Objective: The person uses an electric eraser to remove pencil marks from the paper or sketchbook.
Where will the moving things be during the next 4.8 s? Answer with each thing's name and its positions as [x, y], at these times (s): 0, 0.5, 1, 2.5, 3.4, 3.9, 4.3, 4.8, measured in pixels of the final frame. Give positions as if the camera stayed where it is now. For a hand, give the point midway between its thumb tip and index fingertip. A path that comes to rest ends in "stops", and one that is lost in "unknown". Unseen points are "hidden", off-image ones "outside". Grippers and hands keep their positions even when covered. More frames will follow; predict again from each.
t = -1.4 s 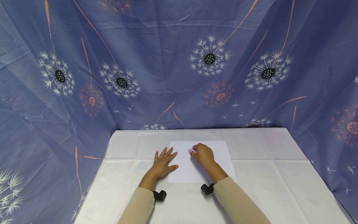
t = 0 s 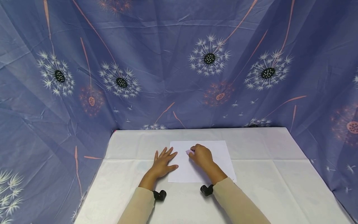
light purple electric eraser: [190, 152] [197, 149] [194, 150] [195, 148] stops
right hand: [194, 152] [199, 149] [197, 149] [198, 148] stops

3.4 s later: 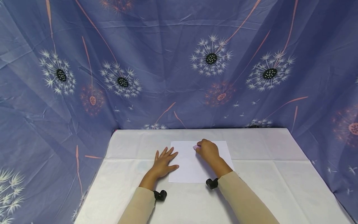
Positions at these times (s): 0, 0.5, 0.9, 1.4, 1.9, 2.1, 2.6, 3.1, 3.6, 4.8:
light purple electric eraser: [197, 147] [196, 148] [197, 147] [198, 148] [197, 148] [197, 148] [194, 147] [190, 148] stops
right hand: [199, 148] [198, 148] [200, 148] [201, 148] [200, 148] [199, 148] [196, 148] [192, 148] stops

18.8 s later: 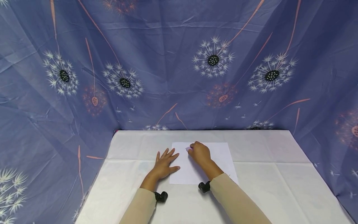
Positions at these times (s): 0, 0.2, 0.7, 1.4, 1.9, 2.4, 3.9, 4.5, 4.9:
light purple electric eraser: [190, 149] [190, 149] [195, 148] [193, 149] [198, 149] [196, 150] [196, 151] [196, 151] [198, 150]
right hand: [191, 149] [192, 149] [197, 149] [196, 149] [199, 149] stops

